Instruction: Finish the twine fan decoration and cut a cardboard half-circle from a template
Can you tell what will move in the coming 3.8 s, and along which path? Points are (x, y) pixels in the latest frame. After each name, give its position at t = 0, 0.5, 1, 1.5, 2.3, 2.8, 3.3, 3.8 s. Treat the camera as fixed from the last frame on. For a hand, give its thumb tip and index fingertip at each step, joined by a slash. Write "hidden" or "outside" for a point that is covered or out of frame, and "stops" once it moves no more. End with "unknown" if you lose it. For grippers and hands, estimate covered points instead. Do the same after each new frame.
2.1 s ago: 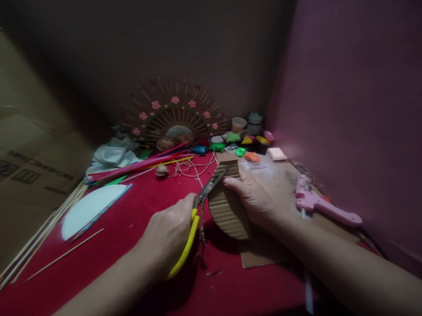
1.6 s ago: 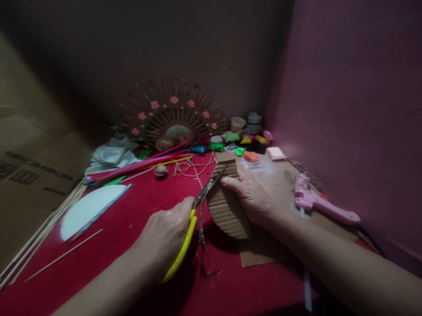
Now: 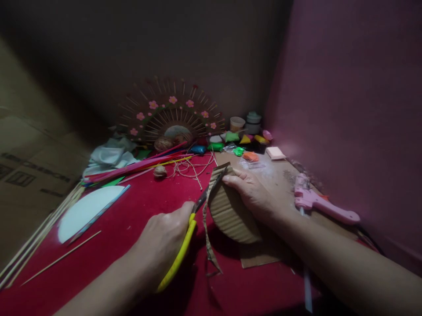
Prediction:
yellow-handled scissors: (194, 212) (196, 211) (194, 211) (194, 213) (193, 210) (192, 210) (189, 206) (179, 194)
brown cardboard half-circle: (230, 207) (233, 210) (232, 212) (234, 212) (234, 209) (236, 215) (237, 214) (234, 212)
thin curved cardboard strip: (205, 223) (208, 224) (204, 226) (208, 228) (205, 233) (202, 245) (218, 234) (201, 227)
left hand: (188, 221)/(192, 221) (195, 220)/(201, 214) (192, 222)/(196, 218) (189, 223)/(191, 223) (188, 220)/(193, 219) (191, 221)/(194, 217) (184, 216)/(186, 217) (184, 205)/(186, 194)
right hand: (224, 179)/(223, 184) (228, 179)/(228, 185) (227, 179)/(222, 185) (224, 179)/(225, 187) (227, 180)/(238, 187) (224, 188)/(230, 196) (222, 187)/(233, 194) (222, 184)/(228, 193)

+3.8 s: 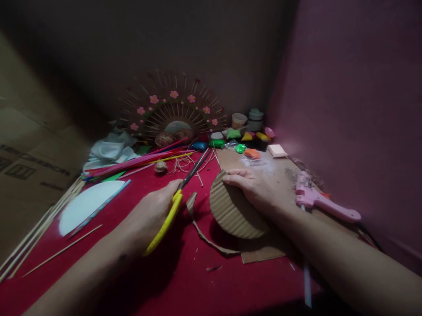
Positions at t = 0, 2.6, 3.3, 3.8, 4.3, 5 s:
yellow-handled scissors: (180, 190) (191, 206) (193, 209) (193, 209) (183, 191) (180, 188)
brown cardboard half-circle: (235, 208) (236, 218) (238, 218) (238, 218) (236, 216) (213, 212)
left hand: (185, 201)/(187, 190) (199, 224)/(201, 215) (197, 234)/(200, 219) (192, 234)/(195, 219) (195, 198)/(196, 196) (199, 208)/(196, 184)
right hand: (224, 180)/(230, 190) (224, 188)/(216, 189) (222, 186)/(214, 189) (222, 188)/(223, 195) (222, 182)/(225, 190) (216, 193)/(203, 187)

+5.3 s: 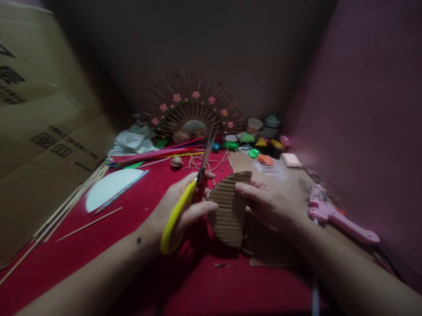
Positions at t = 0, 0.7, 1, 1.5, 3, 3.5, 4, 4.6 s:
yellow-handled scissors: (197, 180) (195, 178) (195, 177) (196, 177) (207, 194) (205, 194) (204, 191) (208, 194)
brown cardboard half-circle: (229, 209) (226, 201) (227, 196) (226, 186) (259, 165) stops
left hand: (218, 203)/(215, 180) (215, 200)/(213, 177) (214, 197)/(213, 176) (214, 197)/(214, 178) (205, 204)/(209, 190) (204, 205)/(206, 197) (204, 198)/(208, 184) (206, 204)/(209, 191)
right hand: (236, 186)/(222, 185) (242, 173)/(229, 177) (242, 171)/(230, 171) (242, 173)/(234, 170) (246, 169)/(243, 170) (246, 170)/(244, 171) stops

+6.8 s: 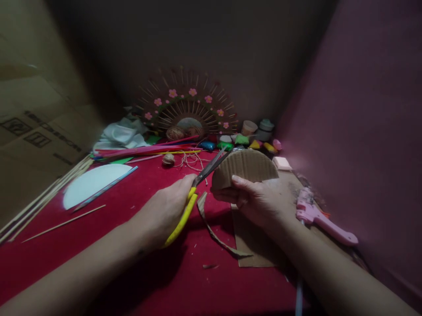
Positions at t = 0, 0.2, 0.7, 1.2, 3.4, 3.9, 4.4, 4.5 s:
yellow-handled scissors: (193, 188) (195, 190) (194, 191) (188, 181) (193, 190) (193, 190) (186, 181) (186, 180)
brown cardboard half-circle: (244, 170) (241, 171) (241, 172) (243, 171) (238, 176) stops
left hand: (195, 197)/(201, 185) (196, 201)/(201, 189) (194, 202)/(194, 199) (189, 196)/(191, 189) (194, 199)/(198, 191) (188, 201)/(191, 194) (190, 193)/(191, 186) (190, 191)/(192, 183)
right hand: (233, 178)/(227, 180) (231, 182)/(226, 185) (231, 184)/(228, 187) (233, 184)/(232, 186) (231, 189)/(232, 191) (230, 191)/(231, 192) (231, 190)/(232, 188) (231, 190)/(233, 186)

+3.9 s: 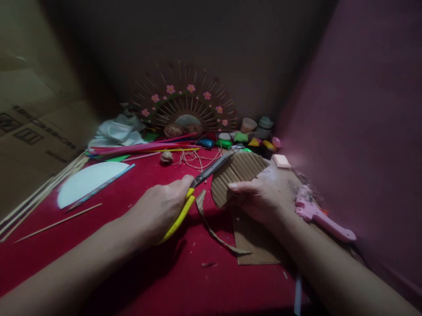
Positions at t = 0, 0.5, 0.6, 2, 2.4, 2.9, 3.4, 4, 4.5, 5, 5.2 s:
yellow-handled scissors: (192, 188) (185, 179) (185, 178) (182, 169) (196, 186) (204, 192) (204, 192) (202, 192) (199, 193) (196, 187) (200, 190)
brown cardboard half-circle: (237, 174) (238, 174) (238, 174) (210, 199) (255, 158) (257, 163) (255, 165) (256, 165) (255, 164) (254, 164) (251, 164)
left hand: (187, 199)/(190, 192) (189, 191)/(190, 184) (189, 189)/(191, 181) (204, 187)/(200, 172) (201, 194)/(202, 174) (204, 199)/(209, 180) (205, 199)/(206, 180) (204, 201)/(204, 195) (198, 204)/(198, 200) (199, 195)/(202, 182) (202, 200)/(206, 186)
right hand: (230, 189)/(230, 190) (231, 188)/(232, 186) (231, 188)/(232, 184) (221, 193)/(220, 204) (246, 164)/(246, 162) (246, 162)/(247, 162) (244, 164)/(243, 167) (243, 165)/(243, 166) (241, 166)/(240, 169) (242, 166)/(242, 168) (238, 169)/(239, 171)

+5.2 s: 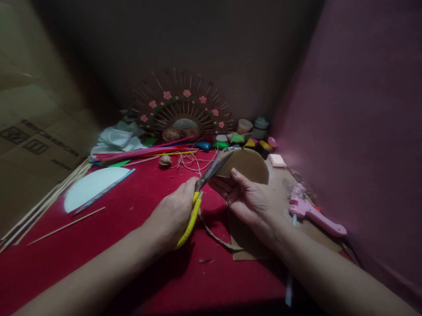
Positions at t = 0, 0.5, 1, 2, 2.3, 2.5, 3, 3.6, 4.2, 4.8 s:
brown cardboard half-circle: (243, 166) (242, 167) (241, 167) (238, 169) (241, 168) (248, 165) (240, 170) (236, 173) (242, 171) (236, 174)
left hand: (199, 201)/(203, 187) (195, 201)/(198, 195) (192, 203)/(192, 200) (194, 202)/(195, 195) (189, 208)/(190, 204) (191, 205)/(192, 199) (195, 207)/(200, 193) (194, 207)/(195, 198) (192, 206)/(194, 199) (195, 207)/(200, 194)
right hand: (231, 171)/(232, 173) (230, 173)/(231, 175) (229, 174)/(230, 174) (226, 178)/(224, 174) (230, 175)/(231, 170) (237, 166)/(237, 161) (229, 175)/(229, 172) (225, 178)/(225, 173) (235, 169)/(236, 163) (230, 173)/(230, 165)

